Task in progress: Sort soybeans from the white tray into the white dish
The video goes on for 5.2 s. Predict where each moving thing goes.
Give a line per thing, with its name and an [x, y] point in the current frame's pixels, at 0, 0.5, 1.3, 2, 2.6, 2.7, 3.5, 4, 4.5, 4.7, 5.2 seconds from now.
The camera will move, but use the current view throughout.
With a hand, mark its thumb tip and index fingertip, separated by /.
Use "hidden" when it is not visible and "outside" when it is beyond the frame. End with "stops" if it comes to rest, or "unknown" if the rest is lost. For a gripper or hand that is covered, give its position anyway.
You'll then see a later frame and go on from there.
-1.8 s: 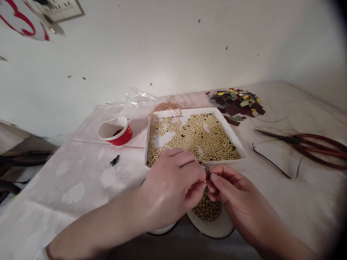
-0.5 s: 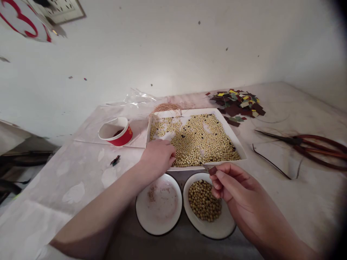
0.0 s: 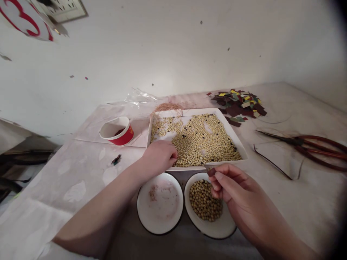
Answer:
left hand: [174, 158]/[174, 160] [182, 158]/[183, 160] [207, 175]/[204, 180] [203, 174]/[203, 177] [174, 155]/[174, 157] [175, 155]/[174, 157] [170, 155]/[170, 158] [195, 168]/[196, 171] [208, 178]/[202, 180] [207, 177]/[202, 179] [201, 174]/[202, 177]
right hand: [214, 172]/[214, 179] [211, 174]/[211, 181] [209, 178]/[209, 187] [211, 174]/[213, 183] [217, 170]/[218, 177] [216, 171]/[218, 178] [215, 171]/[216, 179] [211, 174]/[211, 182] [209, 180]/[211, 190] [209, 179]/[212, 189] [219, 171]/[221, 176]

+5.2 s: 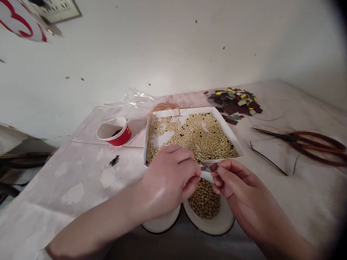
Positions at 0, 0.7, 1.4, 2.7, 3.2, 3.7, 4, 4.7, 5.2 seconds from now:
small flat brown tool: [213, 168] [210, 169] hidden [210, 169] [206, 171] [205, 173] [206, 174] [208, 171] [210, 168]
left hand: [197, 172]/[198, 175] [171, 155]/[171, 157] [208, 183]/[205, 185] [179, 154]/[179, 155] [173, 156]/[173, 160] [173, 154]/[173, 158] [202, 176]/[201, 181] [203, 176]/[200, 180] [195, 173]/[195, 175]
right hand: [215, 168]/[217, 174] [213, 169]/[214, 177] [205, 177]/[208, 186] [212, 170]/[215, 179] [208, 172]/[208, 179] [207, 172]/[209, 182] [205, 174]/[207, 184] [204, 177]/[206, 186] [212, 169]/[214, 178]

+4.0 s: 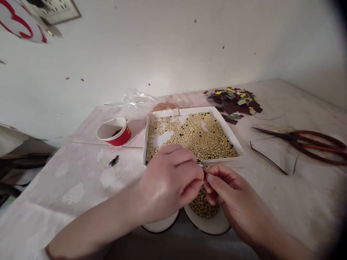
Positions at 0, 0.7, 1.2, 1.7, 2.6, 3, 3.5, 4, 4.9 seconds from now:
small flat brown tool: [205, 174] [208, 171] [210, 168] [207, 170] [205, 173] [204, 174] [215, 165] [212, 166] [210, 167]
left hand: [200, 176]/[200, 181] [202, 176]/[199, 180] [194, 172]/[194, 175] [172, 155]/[171, 158] [201, 177]/[201, 179] [201, 174]/[200, 177] [199, 176]/[199, 180] [174, 154]/[174, 156] [189, 171]/[184, 173]
right hand: [204, 174]/[206, 184] [203, 177]/[205, 186] [211, 168]/[213, 177] [209, 170]/[211, 179] [205, 175]/[207, 186] [204, 174]/[206, 185] [217, 166]/[219, 172] [214, 167]/[218, 175] [212, 167]/[213, 174]

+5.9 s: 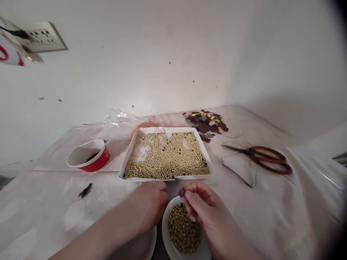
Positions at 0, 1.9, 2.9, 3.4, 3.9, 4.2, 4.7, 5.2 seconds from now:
small flat brown tool: [182, 192] [179, 196] [185, 191] [184, 191] [187, 189] [192, 183] stops
right hand: [185, 190]/[185, 198] [182, 195]/[181, 202] [187, 190]/[187, 198] [186, 189]/[187, 198] [189, 188]/[190, 196] [194, 183]/[195, 190] [194, 185]/[195, 192] [192, 185]/[194, 193]

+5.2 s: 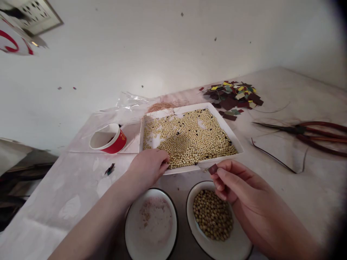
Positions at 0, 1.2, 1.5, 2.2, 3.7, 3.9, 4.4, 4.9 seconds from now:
small flat brown tool: [213, 169] [200, 187] [203, 183] [209, 175] [201, 188] [200, 187] [208, 176] [202, 181]
left hand: [167, 164]/[166, 167] [196, 183]/[202, 182] [202, 191]/[205, 196] [202, 200]/[195, 189] [194, 190]/[195, 197] [195, 188]/[193, 194] [163, 162]/[163, 163] [188, 182]/[189, 183]
right hand: [215, 169]/[218, 177] [200, 184]/[204, 197] [198, 186]/[201, 193] [210, 173]/[212, 182] [199, 188]/[200, 197] [200, 185]/[206, 196] [210, 176]/[212, 184] [203, 179]/[207, 189]

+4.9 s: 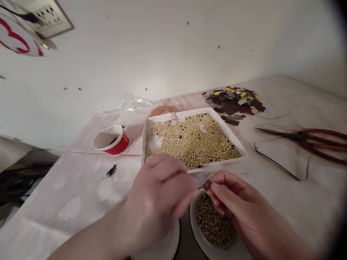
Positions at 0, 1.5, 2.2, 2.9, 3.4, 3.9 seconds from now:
small flat brown tool: [207, 185] [215, 177] [210, 181] [203, 189] [204, 192] [213, 181]
left hand: [194, 185]/[194, 187] [170, 164]/[168, 163] [167, 162]/[167, 166] [190, 188]/[192, 195] [199, 191]/[196, 195] [179, 166]/[180, 167]
right hand: [208, 183]/[211, 194] [217, 176]/[222, 188] [213, 181]/[216, 191] [206, 187]/[209, 199] [203, 193]/[207, 205] [214, 179]/[217, 191]

